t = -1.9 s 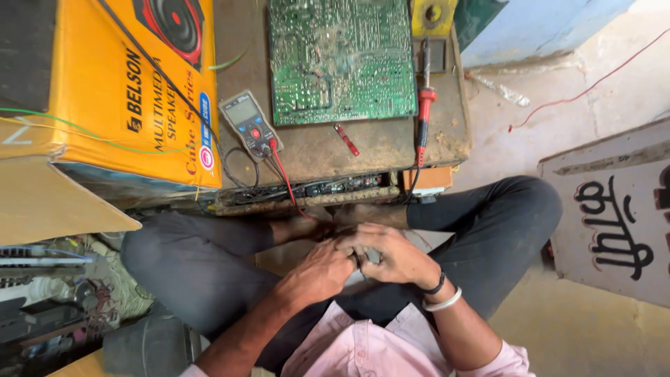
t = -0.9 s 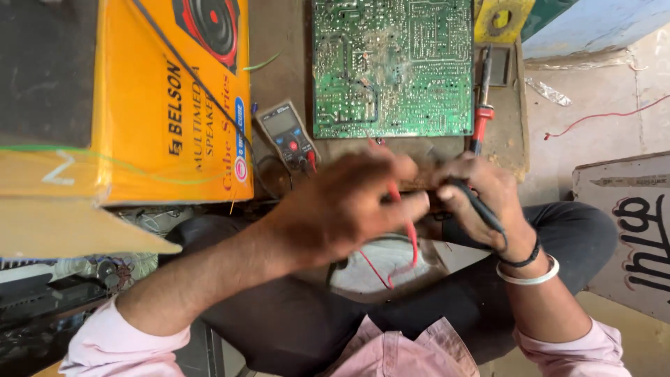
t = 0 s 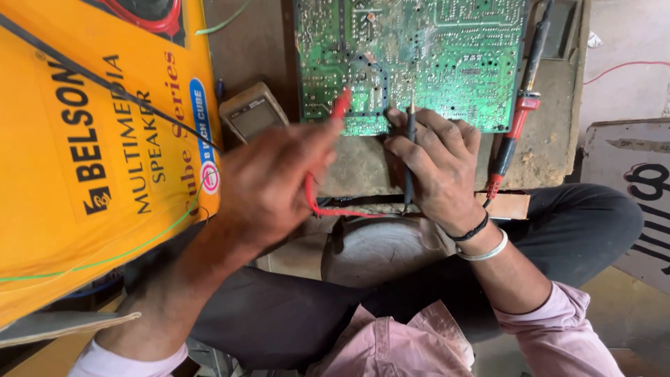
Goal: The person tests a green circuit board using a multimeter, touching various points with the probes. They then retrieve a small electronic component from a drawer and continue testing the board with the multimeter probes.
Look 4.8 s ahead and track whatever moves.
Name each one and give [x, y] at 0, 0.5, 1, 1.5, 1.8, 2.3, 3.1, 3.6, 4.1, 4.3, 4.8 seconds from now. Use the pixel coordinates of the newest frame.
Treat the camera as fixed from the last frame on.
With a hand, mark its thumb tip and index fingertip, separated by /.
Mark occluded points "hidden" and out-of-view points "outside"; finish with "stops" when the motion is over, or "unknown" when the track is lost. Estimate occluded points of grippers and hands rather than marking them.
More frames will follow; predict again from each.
red multimeter probe: [338, 113] [275, 63] [327, 84] [349, 99] [350, 108] [349, 119] [343, 129] stops
black multimeter probe: [410, 152] [409, 158] [412, 183] [464, 198] [460, 132] [442, 126] [435, 132] [428, 135] [429, 132] [429, 133] [433, 144]
green circuit board: [409, 37] [411, 51] [409, 66] stops
left hand: [326, 146]/[329, 114] [281, 96]/[271, 66] [313, 118]/[309, 96] [335, 134]/[338, 111] [337, 143]/[342, 123] [338, 153]/[343, 137] [338, 159]/[340, 144] [341, 161]/[341, 147] [340, 160]/[341, 146] [340, 161]/[341, 147] [343, 165]/[343, 147]
right hand: [394, 149]/[393, 142] [393, 142]/[390, 143] [405, 177]/[395, 181] [439, 216]/[427, 169] [475, 128]/[468, 108] [438, 131]/[451, 122] [433, 137]/[439, 127] [426, 141]/[431, 128] [426, 140]/[432, 128] [426, 141]/[432, 129] [428, 142]/[434, 134]

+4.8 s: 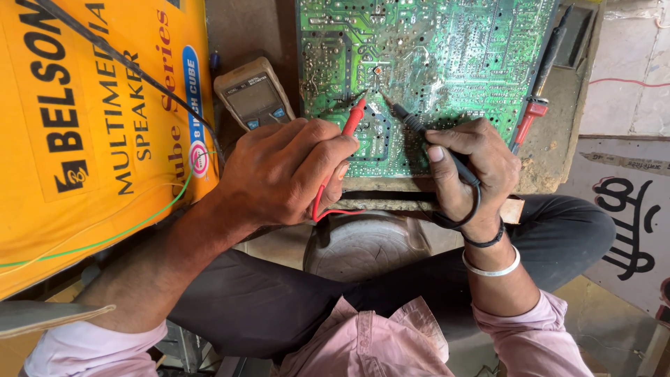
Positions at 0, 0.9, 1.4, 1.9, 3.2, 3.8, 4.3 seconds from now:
red multimeter probe: [353, 121] [354, 120] [354, 121] [353, 120] [358, 116] [397, 156] [415, 186]
black multimeter probe: [435, 145] [435, 149] [457, 162] [451, 187] [437, 182] [379, 253] [356, 266]
left hand: [344, 160]/[346, 141] [341, 155]/[345, 144] [341, 156]/[344, 142] [340, 158]/[345, 141] [353, 160]/[359, 136] [372, 203]/[378, 183] [395, 233]/[423, 197]
right hand: [431, 142]/[438, 134] [432, 148]/[439, 142] [439, 145]/[452, 126] [418, 160]/[423, 157] [411, 160]/[420, 151] [406, 245]/[396, 224] [545, 157]/[545, 125]

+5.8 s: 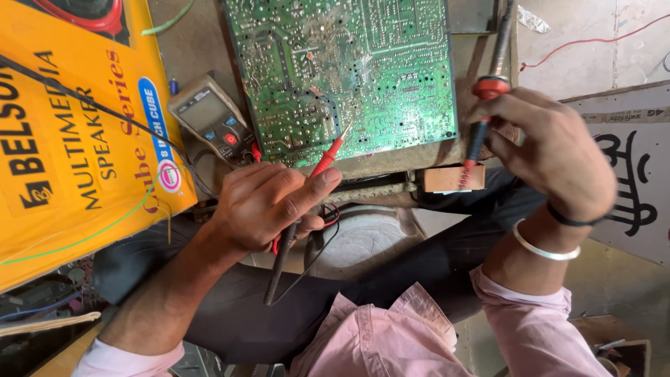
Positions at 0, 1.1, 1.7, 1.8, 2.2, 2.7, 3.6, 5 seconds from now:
red multimeter probe: [326, 162] [317, 147] [314, 150] [313, 149] [315, 148] [322, 149] [308, 146] [292, 120]
black multimeter probe: [281, 257] [278, 250] [279, 253] [278, 253] [281, 252] [286, 251] [275, 252] [294, 227]
red and black soldering iron: [490, 90] [499, 90] [489, 94] [491, 94] [489, 101] [453, 141] [475, 131] [454, 138]
left hand: [329, 229]/[333, 175] [327, 216]/[325, 160] [328, 215]/[322, 158] [328, 214]/[321, 157] [328, 212]/[322, 158] [332, 211]/[328, 159] [323, 209]/[313, 158] [309, 167]/[301, 130]
right hand: [489, 133]/[484, 113] [537, 87]/[523, 93] [516, 105]/[512, 98] [516, 106]/[512, 98] [502, 126]/[504, 112] [465, 182]/[456, 158] [480, 168]/[476, 138] [465, 170]/[471, 152]

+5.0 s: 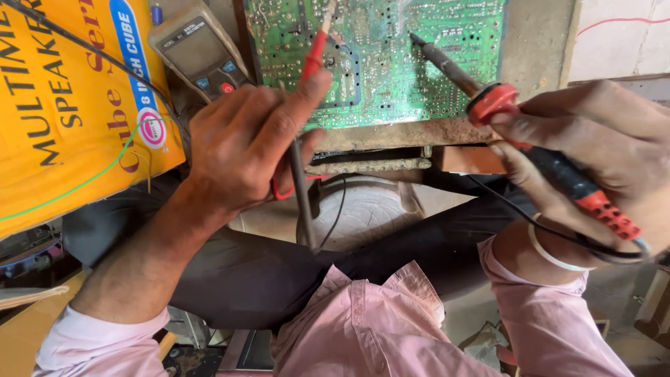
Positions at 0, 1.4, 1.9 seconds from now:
red multimeter probe: [313, 61] [297, 77] [297, 77]
black multimeter probe: [301, 194] [330, 125] [330, 125]
red and black soldering iron: [494, 106] [611, 71] outside
left hand: [322, 126]/[321, 76] [209, 260]/[212, 249] [207, 264]/[203, 254]
right hand: [505, 144]/[516, 123] [611, 98]/[615, 82] outside

